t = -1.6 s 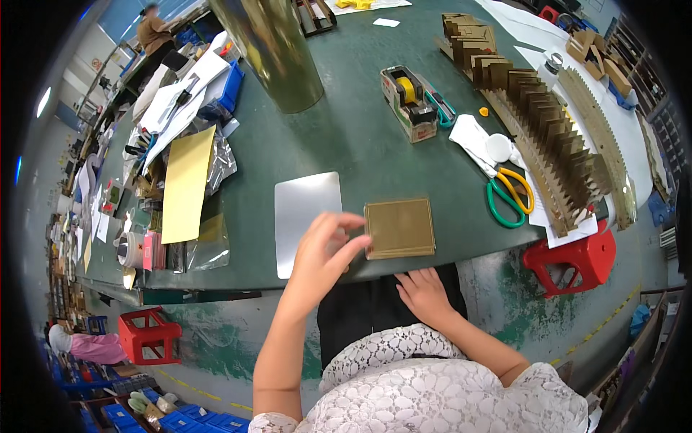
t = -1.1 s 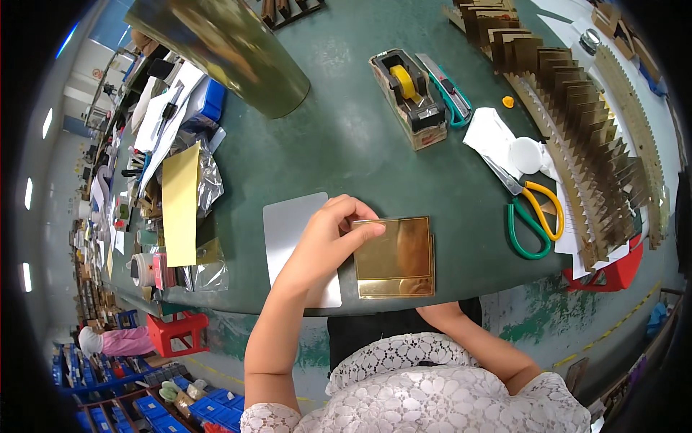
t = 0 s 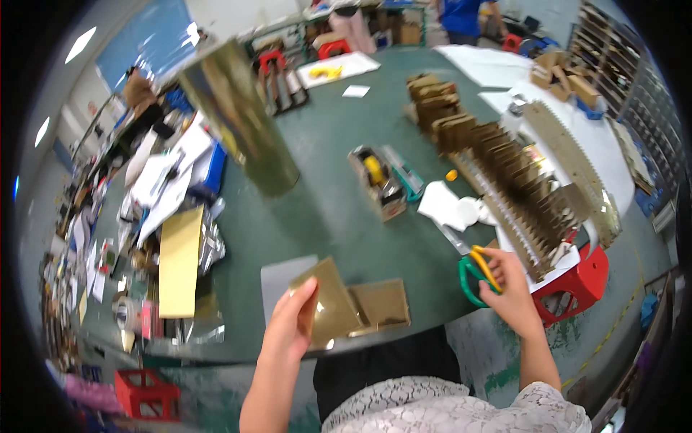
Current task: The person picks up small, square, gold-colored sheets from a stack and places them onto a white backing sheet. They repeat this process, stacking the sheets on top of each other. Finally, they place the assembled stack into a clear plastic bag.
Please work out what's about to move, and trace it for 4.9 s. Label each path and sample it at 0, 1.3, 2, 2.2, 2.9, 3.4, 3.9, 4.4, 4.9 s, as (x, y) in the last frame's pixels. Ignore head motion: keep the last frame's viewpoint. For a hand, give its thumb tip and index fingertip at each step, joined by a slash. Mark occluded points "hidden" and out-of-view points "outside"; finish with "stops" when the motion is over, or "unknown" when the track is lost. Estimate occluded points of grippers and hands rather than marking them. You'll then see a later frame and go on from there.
square gold sheet: (327, 303) (382, 290) (393, 286) (402, 292) (340, 299) (290, 317) (289, 314) stops
green and yellow scissors: (472, 265) (447, 342) (452, 339) (453, 336) (470, 305) (462, 273) (487, 262) stops
left hand: (309, 283)/(315, 275) (377, 284)/(366, 266) (391, 282)/(380, 267) (399, 287)/(389, 271) (330, 288)/(325, 276) (287, 307)/(281, 298) (278, 304)/(266, 285) (278, 306)/(266, 284) (387, 348)/(383, 339)
right hand: (485, 287)/(487, 250) (434, 375)/(438, 333) (439, 363)/(444, 330) (441, 358)/(445, 327) (462, 319)/(468, 292) (466, 288)/(471, 260) (462, 287)/(464, 265) (462, 281)/(462, 270) (397, 338)/(403, 330)

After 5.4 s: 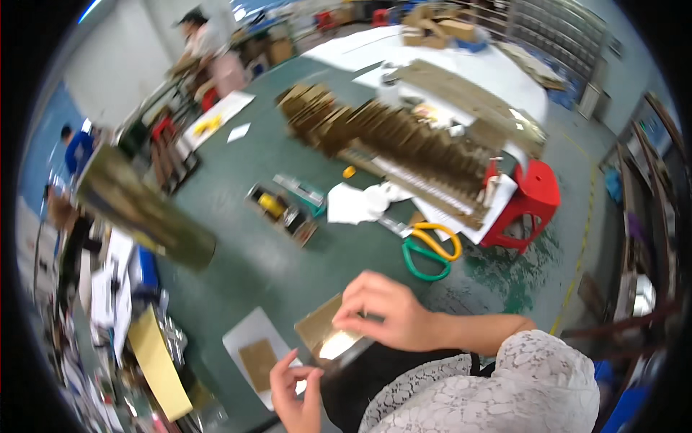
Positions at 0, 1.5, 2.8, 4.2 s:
square gold sheet: (261, 365) (266, 364) (246, 363) (279, 273)
square gold sheet: (328, 328) (328, 328) (328, 328) (297, 325)
left hand: (312, 372)/(291, 353) (265, 385)/(266, 372) (237, 371)/(223, 369) (265, 325)/(265, 323)
right hand: (343, 327)/(344, 320) (504, 202)/(496, 189) (384, 286)/(371, 284) (383, 285)/(369, 283)

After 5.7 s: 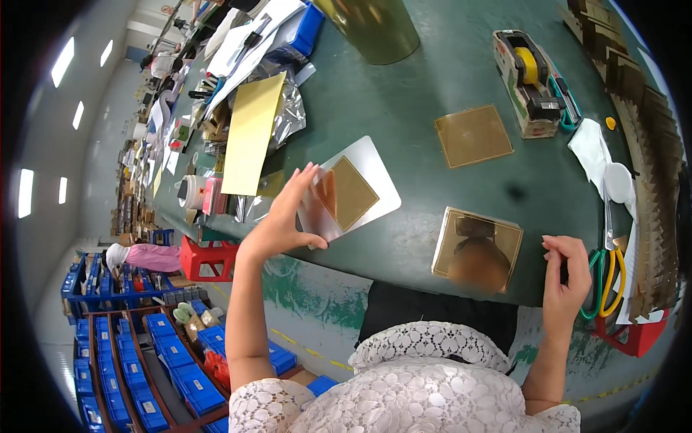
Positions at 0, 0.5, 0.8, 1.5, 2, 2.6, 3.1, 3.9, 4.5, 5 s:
square gold sheet: (345, 194) (352, 200) (361, 203) (344, 188) (340, 188) (332, 191) (334, 188) (480, 138) stops
square gold sheet: (477, 250) (477, 250) (477, 250) (477, 250) (477, 250) (477, 250) (477, 250) (477, 250) (476, 247) (387, 187)
left hand: (331, 246)/(317, 168) (363, 213)/(322, 182) (360, 232)/(357, 195) (323, 200)/(324, 181) (343, 218)/(320, 170) (339, 216)/(309, 175) (342, 211)/(307, 168) (450, 141)/(444, 119) (446, 233)/(445, 207) (346, 167)/(347, 164)

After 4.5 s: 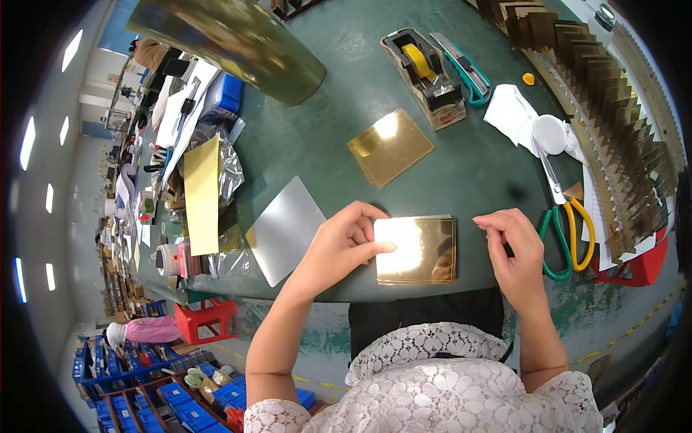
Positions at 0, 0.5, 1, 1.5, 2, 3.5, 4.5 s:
square gold sheet: (414, 249) (319, 219) (290, 231) (290, 231) (307, 248) (393, 152) (393, 152)
square gold sheet: hidden (417, 249) (417, 249) (417, 249) (417, 249) (335, 206) (292, 230)
left hand: (386, 244)/(379, 220) (281, 211)/(282, 207) (264, 247)/(273, 233) (292, 251)/(279, 218) (314, 277)/(289, 230) (300, 196)/(303, 193) (302, 250)/(281, 214)

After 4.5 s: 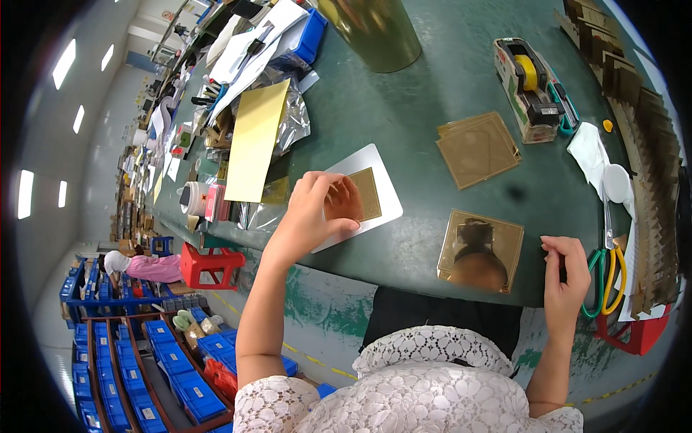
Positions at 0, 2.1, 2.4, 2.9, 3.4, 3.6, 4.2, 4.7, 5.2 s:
square gold sheet: (353, 198) (343, 193) (343, 194) (341, 173) (459, 141) (486, 151) stops
square gold sheet: (480, 251) (480, 251) (480, 251) (480, 251) (480, 251) (480, 251) (474, 233) (343, 196) (349, 197)
left hand: (355, 222)/(343, 178) (338, 227)/(342, 196) (342, 225)/(343, 182) (321, 194)/(323, 174) (429, 110)/(437, 117) (460, 151)/(457, 129) (449, 210)/(449, 203) (314, 181)/(315, 176) (319, 202)/(336, 191)

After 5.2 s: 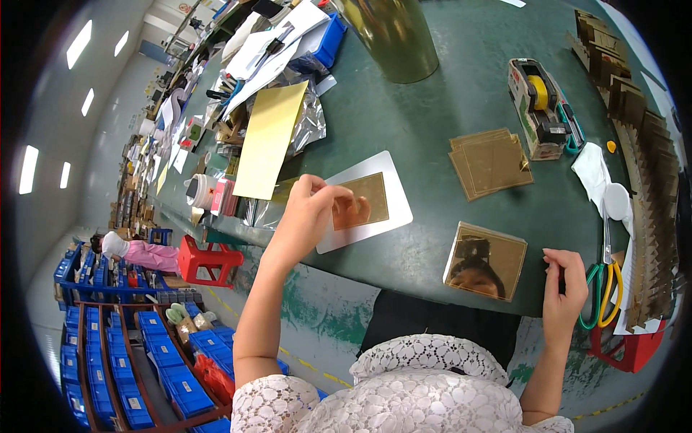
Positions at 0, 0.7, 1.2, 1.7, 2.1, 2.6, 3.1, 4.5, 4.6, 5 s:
square gold sheet: (359, 201) (359, 201) (355, 202) (360, 204) (362, 226) (376, 181) (493, 168) stops
square gold sheet: (486, 262) (486, 262) (486, 262) (486, 262) (486, 262) (486, 262) (486, 262) (357, 201) stops
left hand: (328, 204)/(346, 195) (359, 224)/(351, 173) (343, 225)/(341, 210) (355, 223)/(355, 190) (353, 249)/(364, 205) (345, 163)/(348, 161) (462, 200)/(464, 178) (329, 206)/(343, 196) (337, 211)/(345, 193) (351, 227)/(349, 175)

